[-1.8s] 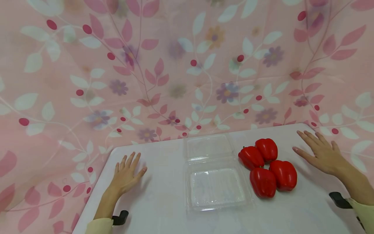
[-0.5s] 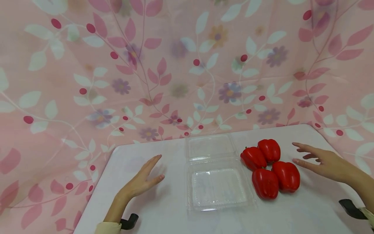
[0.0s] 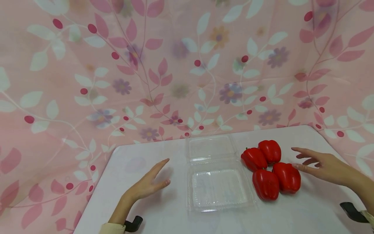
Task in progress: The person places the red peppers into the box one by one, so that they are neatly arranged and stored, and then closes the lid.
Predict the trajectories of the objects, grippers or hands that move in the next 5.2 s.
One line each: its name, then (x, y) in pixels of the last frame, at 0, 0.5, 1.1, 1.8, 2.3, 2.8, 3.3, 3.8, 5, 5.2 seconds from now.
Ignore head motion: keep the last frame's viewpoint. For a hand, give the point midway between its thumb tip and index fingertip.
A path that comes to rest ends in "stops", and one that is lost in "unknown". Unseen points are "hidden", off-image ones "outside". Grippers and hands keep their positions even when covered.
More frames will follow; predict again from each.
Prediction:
red bell pepper: (288, 177) (288, 177) (288, 177) (288, 177) (287, 178) (289, 176) (291, 177) (293, 178) (281, 162) (270, 164)
left hand: (167, 171) (173, 174) (178, 178) (183, 180) stops
right hand: (294, 161) (291, 165) (289, 170) (288, 173) (289, 174) (292, 174) (296, 175) (298, 175) (289, 161) (279, 161)

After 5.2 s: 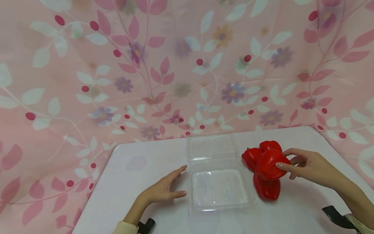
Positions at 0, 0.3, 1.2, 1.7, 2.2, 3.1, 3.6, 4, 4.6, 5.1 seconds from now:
red bell pepper: (272, 164) (261, 165) (235, 172) (226, 176) (220, 179) (211, 187) (205, 190) (206, 191) (205, 189) (205, 193)
right hand: (280, 162) (269, 162) (241, 169) (231, 174) (223, 177) (214, 188) (214, 192) (214, 195) (211, 188) (212, 188)

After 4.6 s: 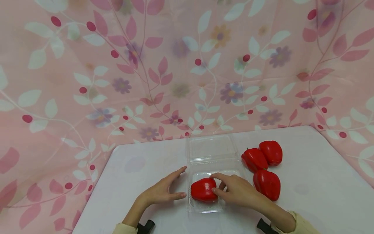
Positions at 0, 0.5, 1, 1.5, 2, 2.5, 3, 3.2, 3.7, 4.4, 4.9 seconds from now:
right hand: (210, 189) (211, 190) (220, 182) (238, 173) (252, 171) (263, 175) (269, 177) (270, 178) (267, 183) (268, 182) (273, 183)

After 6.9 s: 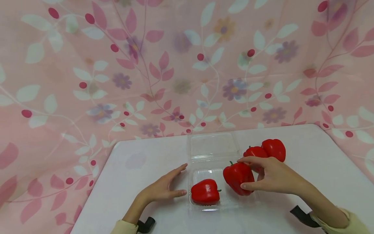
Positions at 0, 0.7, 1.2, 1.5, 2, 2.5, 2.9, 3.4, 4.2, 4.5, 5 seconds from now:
red bell pepper: (239, 179) (235, 186) (235, 187) (237, 189) (236, 192) (235, 192) (235, 191) (234, 188) stops
right hand: (241, 176) (233, 188) (235, 191) (235, 192) (233, 194) (232, 194) (234, 193) (238, 183) (260, 164) (267, 157) (273, 151)

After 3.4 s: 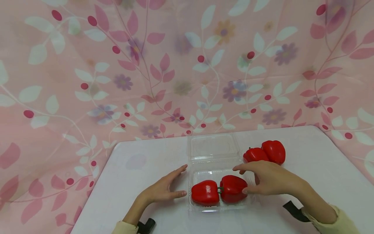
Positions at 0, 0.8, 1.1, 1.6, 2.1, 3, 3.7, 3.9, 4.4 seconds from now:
right hand: (238, 184) (260, 165) (267, 158) (273, 152) (276, 149) (275, 150) (284, 152) (286, 153) (285, 150)

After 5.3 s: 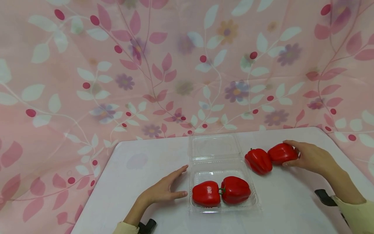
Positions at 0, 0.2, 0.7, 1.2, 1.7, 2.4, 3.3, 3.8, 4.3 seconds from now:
red bell pepper: (283, 153) (285, 152) (289, 148) (281, 144) (264, 145) (242, 148) (222, 158) (214, 164) (210, 167)
right hand: (285, 157) (287, 155) (292, 150) (283, 146) (267, 145) (244, 149) (223, 159) (215, 165) (210, 168)

